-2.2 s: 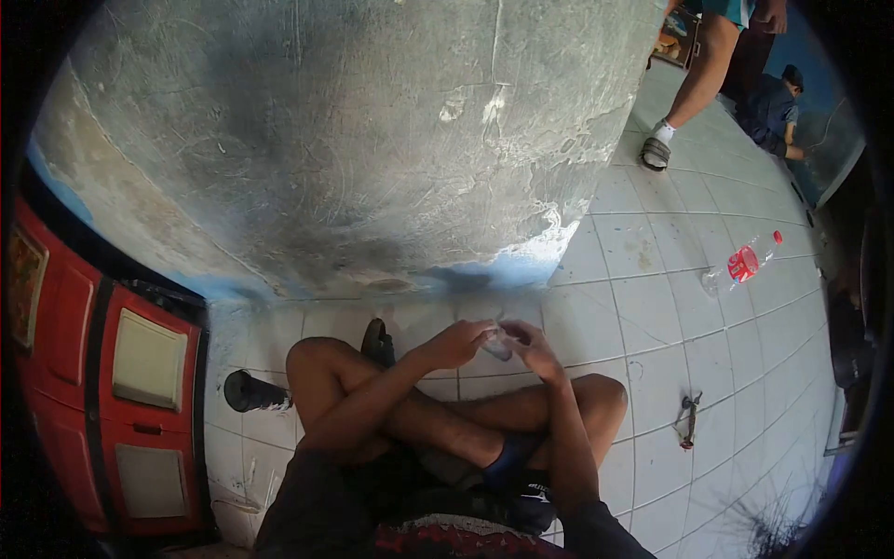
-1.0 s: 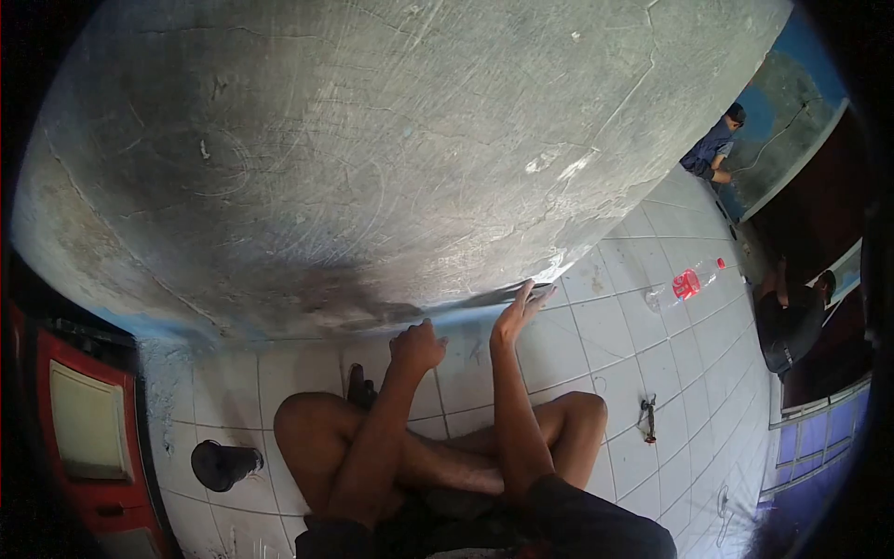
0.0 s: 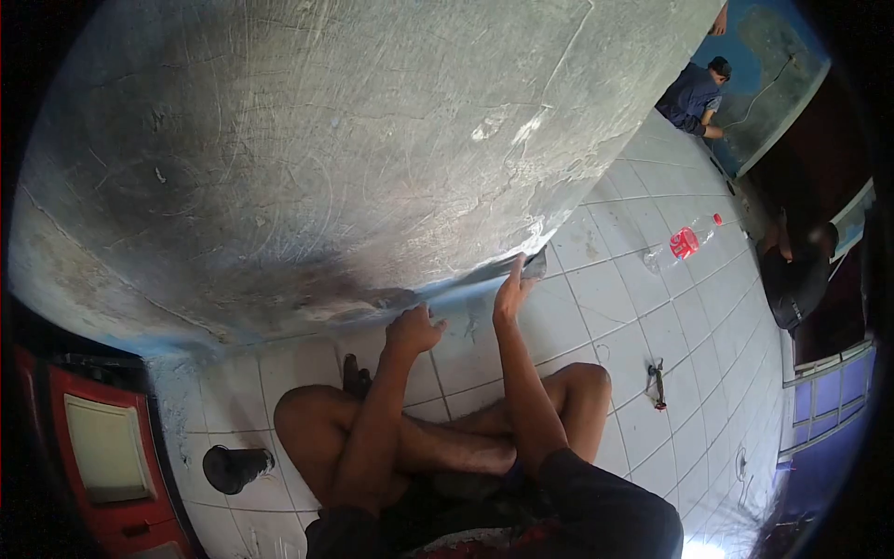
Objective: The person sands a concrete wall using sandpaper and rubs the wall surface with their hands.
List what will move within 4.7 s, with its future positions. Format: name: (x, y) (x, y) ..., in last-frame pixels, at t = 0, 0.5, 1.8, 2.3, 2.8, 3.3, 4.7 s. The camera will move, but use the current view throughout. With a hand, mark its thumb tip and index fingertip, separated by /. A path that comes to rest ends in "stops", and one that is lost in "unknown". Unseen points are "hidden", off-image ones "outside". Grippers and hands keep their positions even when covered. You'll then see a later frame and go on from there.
folded gray sandpaper: (534, 266) (536, 247) (522, 251) (546, 238) (561, 221) (534, 253) (622, 155)
right hand: (518, 256)/(540, 262) (514, 255)/(554, 230) (490, 264)/(515, 236) (513, 250)/(543, 227) (529, 226)/(562, 205) (507, 259)/(537, 234) (588, 157)/(629, 136)

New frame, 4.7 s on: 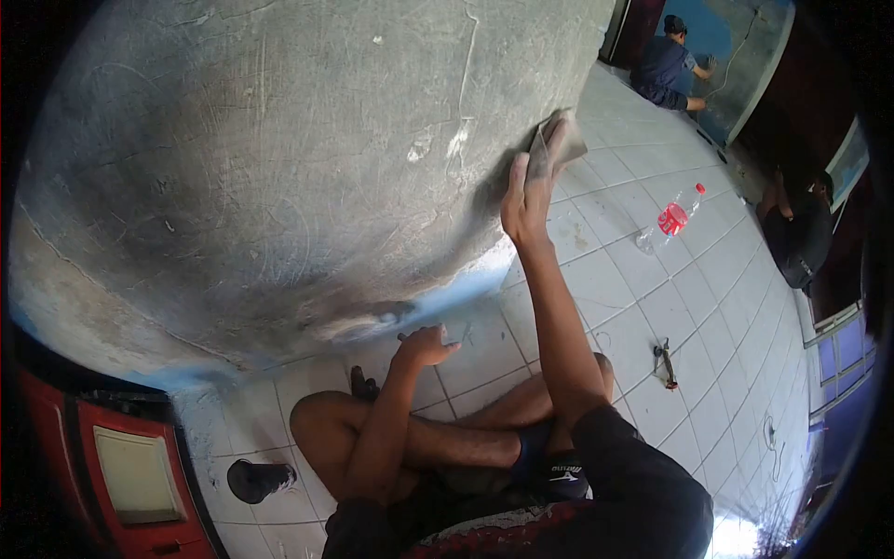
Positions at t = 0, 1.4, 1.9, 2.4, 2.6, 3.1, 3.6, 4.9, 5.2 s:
folded gray sandpaper: (556, 144) (464, 344) (467, 347) (469, 341) (470, 342) (465, 342) (453, 324) (318, 190) (326, 211)
left hand: (458, 348)/(439, 334) (462, 353)/(447, 346) (467, 352)/(450, 344) (477, 352)/(472, 330) (472, 351)/(468, 331) (457, 345)/(454, 327) (433, 347)/(408, 327) (337, 320)/(330, 324) (353, 320)/(346, 322)
right hand: (521, 153)/(562, 125) (472, 340)/(466, 334) (474, 337)/(473, 338) (477, 336)/(473, 343) (474, 335)/(471, 343) (471, 339)/(464, 346) (461, 337)/(444, 320) (295, 242)/(302, 182) (305, 255)/(311, 201)

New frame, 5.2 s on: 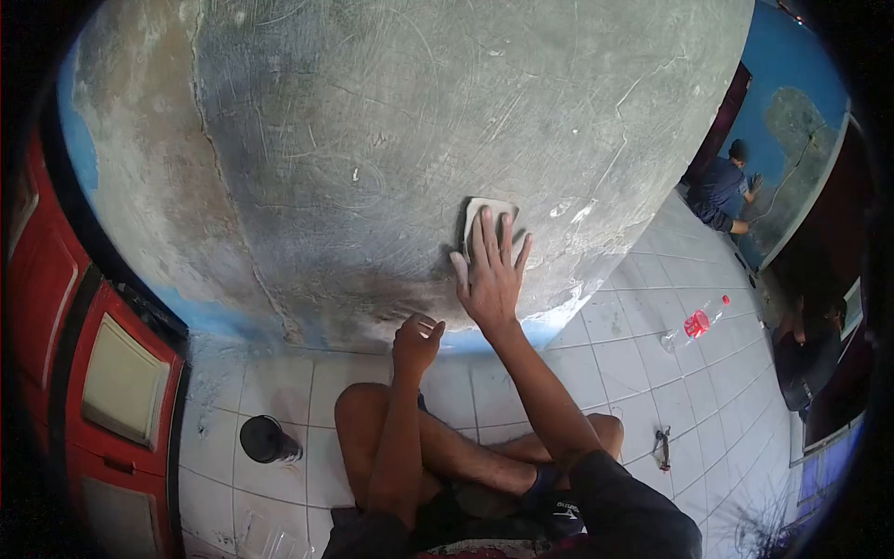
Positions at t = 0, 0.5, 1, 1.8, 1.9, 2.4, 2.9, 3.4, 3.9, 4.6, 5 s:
folded gray sandpaper: (487, 226) (495, 177) (492, 210) (482, 206) (489, 182) (467, 223) (488, 196) (565, 150) (515, 173) (583, 146) (468, 217)
left hand: (443, 325)/(432, 325) (458, 334)/(445, 332) (474, 354)/(459, 348) (489, 361)/(473, 351) (489, 366)/(473, 357) (499, 381)/(486, 368) (497, 389)/(483, 373) stops
right hand: (456, 252)/(479, 215) (456, 211)/(488, 167) (457, 233)/(483, 194) (438, 236)/(488, 191) (439, 226)/(496, 182) (435, 249)/(482, 199) (469, 225)/(515, 177) (523, 176)/(572, 128) (502, 222)/(517, 159) (515, 180)/(562, 122) (468, 260)/(486, 192)

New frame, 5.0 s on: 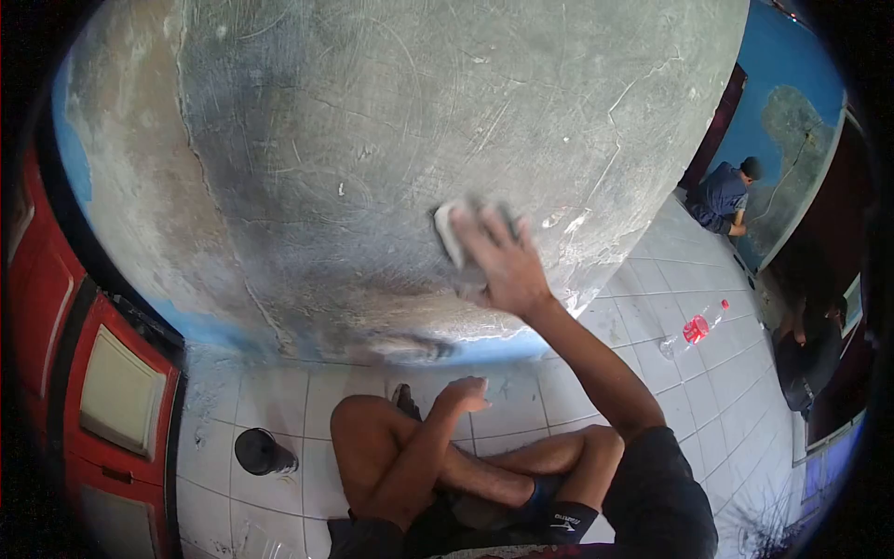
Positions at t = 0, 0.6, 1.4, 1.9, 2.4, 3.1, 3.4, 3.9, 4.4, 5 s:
folded gray sandpaper: (457, 231) (546, 263) (513, 389) (507, 394) (513, 391) (500, 333) (502, 334) (544, 329) (590, 305) (551, 374)
left hand: (490, 405)/(480, 388) (494, 403)/(481, 387) (490, 404)/(480, 390) (497, 400)/(497, 379) (506, 386)/(503, 371) (461, 342)/(453, 340) (455, 340)/(451, 341) (460, 332)/(456, 335) (462, 333)/(457, 337) (492, 349)/(484, 354)
right hand: (458, 274)/(475, 205) (543, 281)/(546, 253) (519, 396)/(518, 387) (511, 401)/(509, 390) (529, 389)/(512, 379) (506, 335)/(519, 330) (507, 326)/(525, 334) (542, 321)/(549, 326) (578, 298)/(588, 310) (570, 371)/(556, 366)

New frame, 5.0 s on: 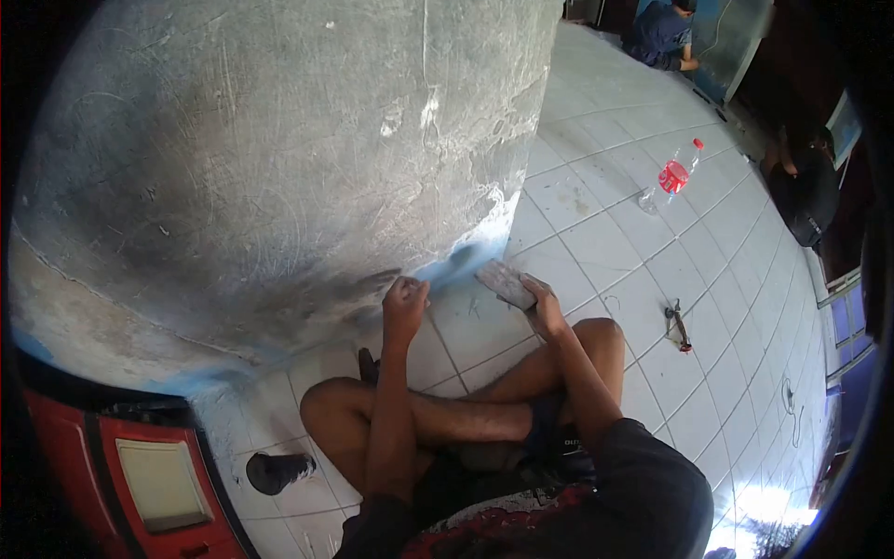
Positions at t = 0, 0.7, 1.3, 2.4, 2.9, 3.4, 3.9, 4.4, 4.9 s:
folded gray sandpaper: (506, 285) (464, 320) (465, 315) (473, 302) (483, 302) (499, 295) (487, 304) (492, 311) (493, 303)
left hand: (424, 284)/(419, 291) (455, 320)/(450, 325) (462, 323)/(457, 305) (473, 289)/(472, 296) (465, 293)/(467, 294) (520, 312)/(515, 280) (540, 356)/(547, 320) (513, 307)/(503, 275) (526, 320)/(513, 291)
right hand: (525, 276)/(509, 273) (480, 316)/(471, 317) (487, 309)/(488, 302) (489, 306)/(494, 289) (508, 309)/(510, 291) (504, 299)/(508, 281) (495, 323)/(489, 301) (494, 322)/(491, 307) (494, 312)/(489, 295)

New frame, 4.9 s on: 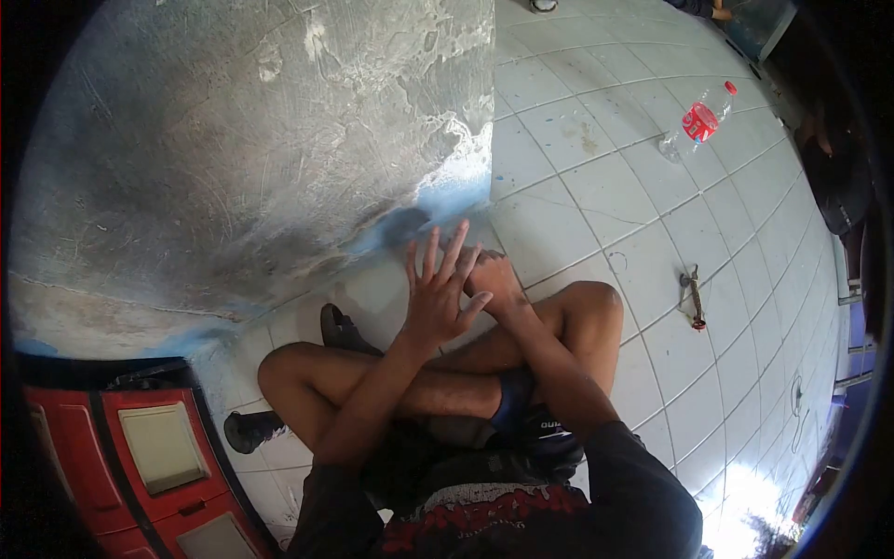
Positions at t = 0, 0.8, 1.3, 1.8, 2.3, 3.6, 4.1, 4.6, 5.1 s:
folded gray sandpaper: (462, 257) (462, 257) (472, 245) (470, 235) (476, 237) (465, 223) (474, 236) (472, 236) (455, 260)
left hand: (487, 287)/(475, 247) (514, 304)/(472, 261) (528, 325)/(495, 262) (511, 294)/(490, 244) (507, 297)/(489, 244) (498, 281)/(488, 236) (491, 278)/(480, 236) (509, 297)/(498, 248) (512, 307)/(491, 247)
right hand: (463, 268)/(458, 247) (457, 278)/(460, 243) (470, 262)/(482, 225) (465, 262)/(475, 240) (472, 260)/(480, 246) (483, 239)/(491, 230) (491, 236)/(509, 231) (495, 234)/(512, 228) (490, 248)/(501, 248)

